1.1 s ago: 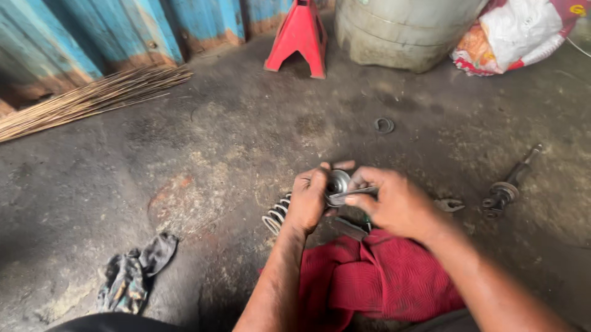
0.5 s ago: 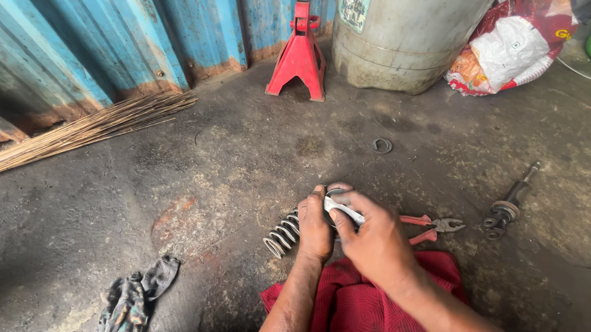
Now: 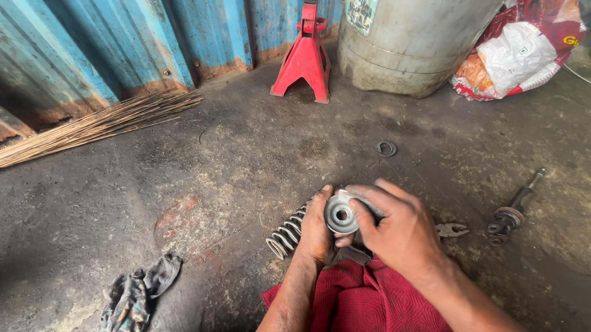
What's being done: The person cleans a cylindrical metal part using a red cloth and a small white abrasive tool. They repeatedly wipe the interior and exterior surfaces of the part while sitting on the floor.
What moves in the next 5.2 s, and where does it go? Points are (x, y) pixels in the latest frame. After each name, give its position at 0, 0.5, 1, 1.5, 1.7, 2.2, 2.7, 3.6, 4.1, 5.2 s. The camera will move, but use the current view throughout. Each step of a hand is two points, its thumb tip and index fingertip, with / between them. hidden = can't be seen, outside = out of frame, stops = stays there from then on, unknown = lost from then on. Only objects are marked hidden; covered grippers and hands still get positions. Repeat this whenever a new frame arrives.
round silver metal part: (342, 214) (343, 211) (357, 227) (366, 228) (354, 217) (346, 208) (346, 204) (343, 211) (338, 216) (344, 205)
small white folded abrasive strip: (358, 200) (362, 205) (370, 206) (386, 199) (411, 180) (411, 220) (369, 189) (361, 202) (375, 199) (374, 201)
left hand: (323, 185)/(346, 198) (324, 183)/(358, 193) (348, 192)/(353, 222) (352, 191)/(365, 222) (338, 185)/(368, 208) (324, 180)/(359, 190) (319, 180)/(355, 190) (311, 189)/(344, 196) (317, 188)/(342, 202) (333, 188)/(351, 186)
right hand: (354, 203)/(353, 187) (357, 208)/(356, 197) (361, 216)/(366, 203) (367, 210)/(371, 187) (411, 180)/(410, 165) (392, 189)/(391, 186) (369, 189)/(366, 178) (352, 202)/(352, 187) (341, 217)/(334, 202) (366, 204)/(363, 192)

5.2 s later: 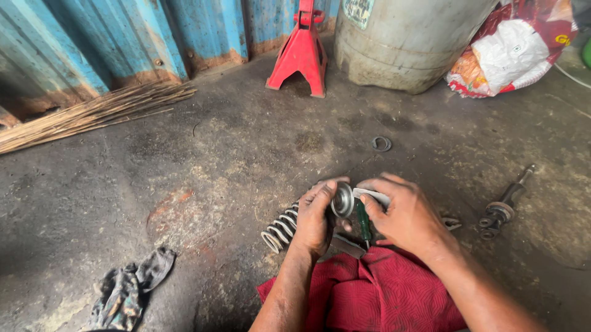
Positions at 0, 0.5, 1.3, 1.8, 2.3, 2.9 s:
round silver metal part: (341, 199) (346, 199) (348, 207) (360, 207) (335, 199) (347, 200)
small white folded abrasive strip: (371, 196) (371, 195) (364, 206) (371, 203) (397, 188) (367, 198)
left hand: (330, 182)/(348, 180) (332, 182)/(351, 183) (339, 182)/(351, 199) (349, 184)/(353, 201) (313, 172)/(346, 192) (334, 179)/(346, 189)
right hand: (363, 198)/(361, 186) (362, 198)/(364, 189) (362, 211)/(363, 203) (363, 212)/(365, 203) (389, 190)/(387, 180) (361, 200)/(363, 192)

